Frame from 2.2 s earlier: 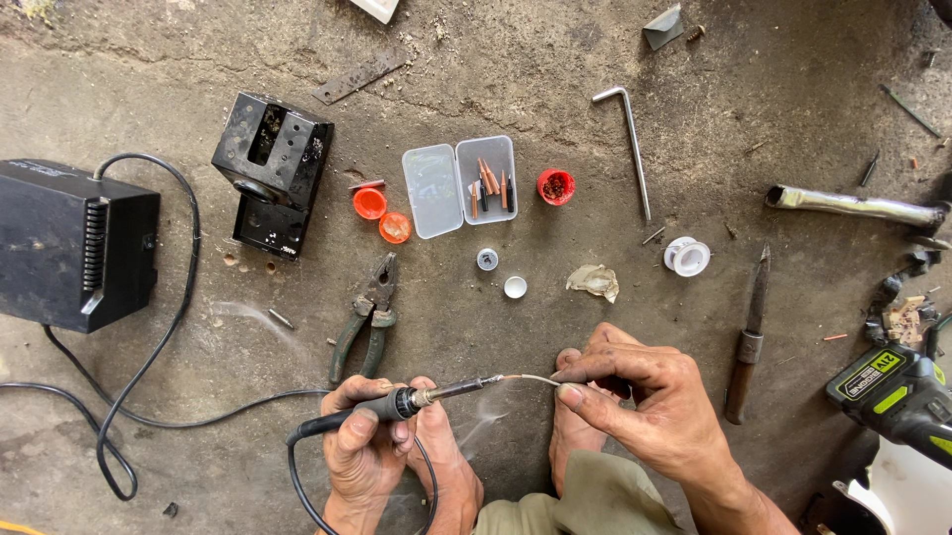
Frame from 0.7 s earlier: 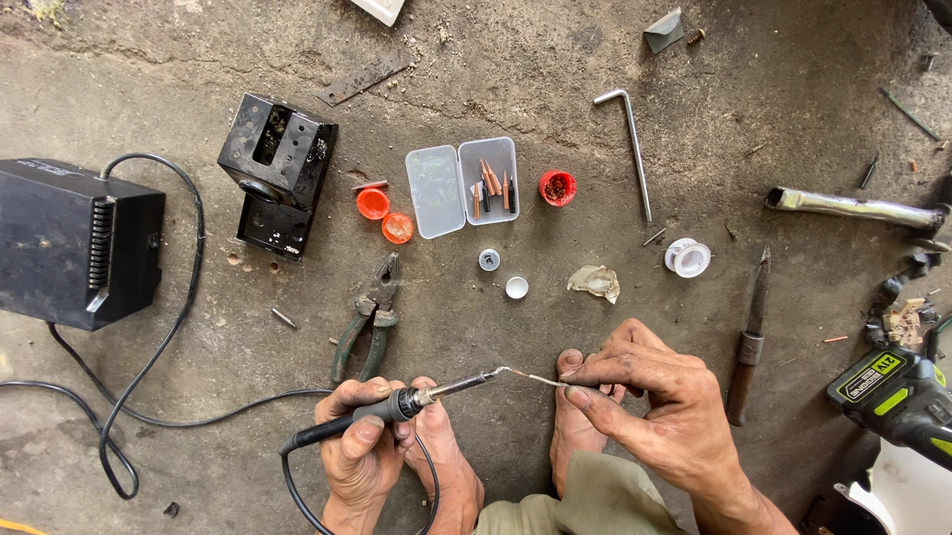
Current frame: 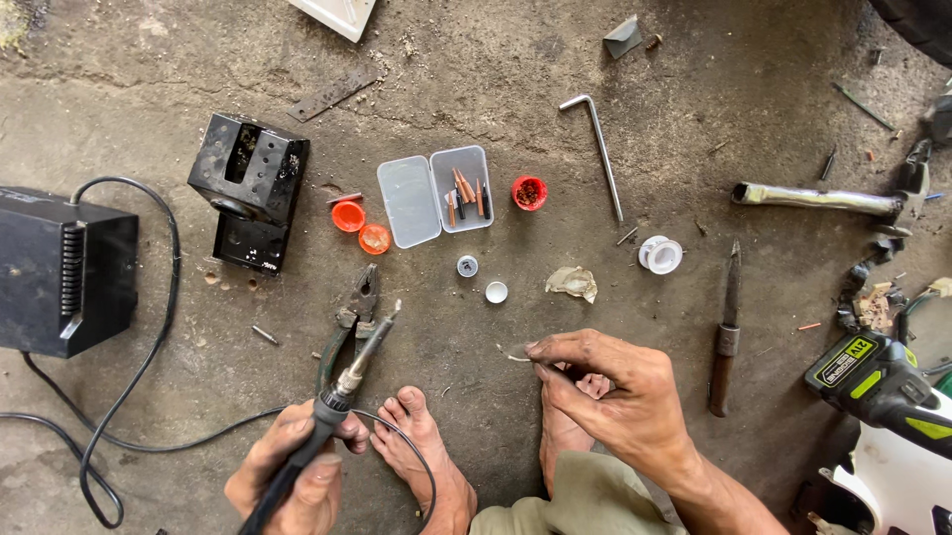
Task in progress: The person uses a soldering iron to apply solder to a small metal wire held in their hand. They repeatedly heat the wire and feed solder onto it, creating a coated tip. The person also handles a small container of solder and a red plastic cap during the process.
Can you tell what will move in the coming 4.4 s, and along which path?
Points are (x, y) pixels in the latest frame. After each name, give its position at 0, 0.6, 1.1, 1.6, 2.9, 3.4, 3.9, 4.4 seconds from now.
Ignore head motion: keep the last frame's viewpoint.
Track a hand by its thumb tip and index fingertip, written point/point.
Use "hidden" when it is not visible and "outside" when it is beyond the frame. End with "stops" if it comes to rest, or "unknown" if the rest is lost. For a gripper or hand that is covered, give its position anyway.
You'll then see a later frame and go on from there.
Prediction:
black and grey soldering iron: (330, 407) (326, 395) (371, 411) (404, 432) stops
short thin metal wire: (527, 360) (530, 350) (530, 354) (534, 368) stops
left hand: (327, 468)/(300, 429) (292, 503)/(323, 433) (364, 447)/(343, 417) (384, 476)/(377, 446) (382, 470)/(382, 445) stops
right hand: (538, 372)/(533, 359) (541, 366)/(535, 341) (534, 368)/(532, 353) (541, 380)/(537, 371) stops

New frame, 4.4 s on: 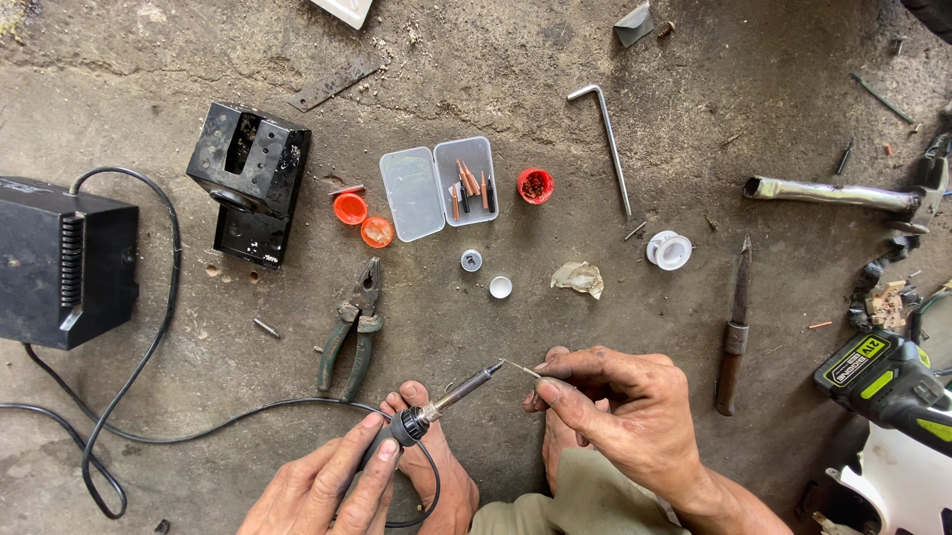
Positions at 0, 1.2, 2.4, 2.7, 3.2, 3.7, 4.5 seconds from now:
black and grey soldering iron: (406, 427) (389, 443) (395, 436) stops
left hand: (377, 466)/(388, 442) (354, 468)/(364, 457) (362, 463)/(370, 448) (364, 461)/(369, 447) (363, 466)/(366, 448) (366, 465)/(369, 444) (370, 461)/(366, 446)

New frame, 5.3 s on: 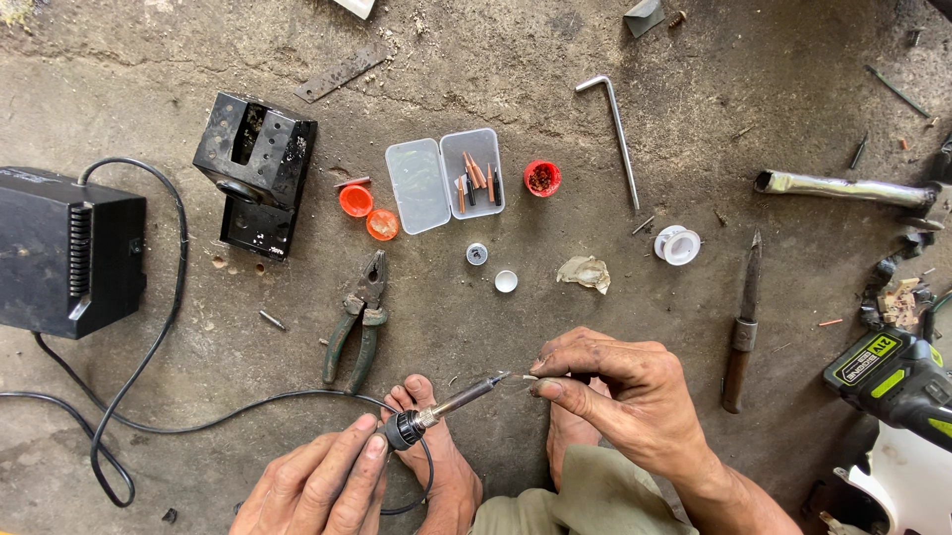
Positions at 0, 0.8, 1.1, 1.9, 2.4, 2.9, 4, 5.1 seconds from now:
short thin metal wire: (537, 377) (539, 370) (540, 372) (540, 371) (540, 373) (540, 368) (522, 387) (520, 390)
left hand: (375, 456)/(374, 441) (376, 457)/(371, 438) (378, 455)/(373, 436) (378, 453)/(374, 429) (378, 453)/(374, 429) (378, 457)/(377, 418) (385, 453)/(406, 414) (385, 452)/(401, 415)

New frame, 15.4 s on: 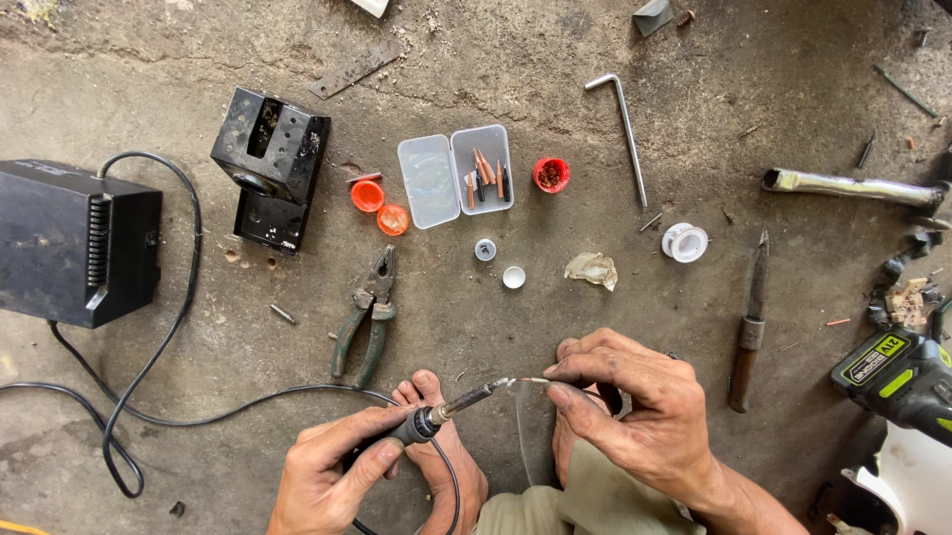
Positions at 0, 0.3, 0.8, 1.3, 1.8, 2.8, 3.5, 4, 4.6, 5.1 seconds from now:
short thin metal wire: (543, 380) (539, 379) (536, 380) (539, 376) (544, 376) (526, 378) (533, 369) (536, 352) (544, 382) (557, 373)
right hand: (549, 390)/(554, 379) (544, 389)/(548, 377) (541, 391)/(545, 379) (544, 388)/(547, 374) (549, 383)/(556, 377) (529, 390)/(536, 374) (536, 379)/(547, 368) (537, 365)/(547, 352) (544, 391)/(556, 378) (555, 378)/(567, 367)

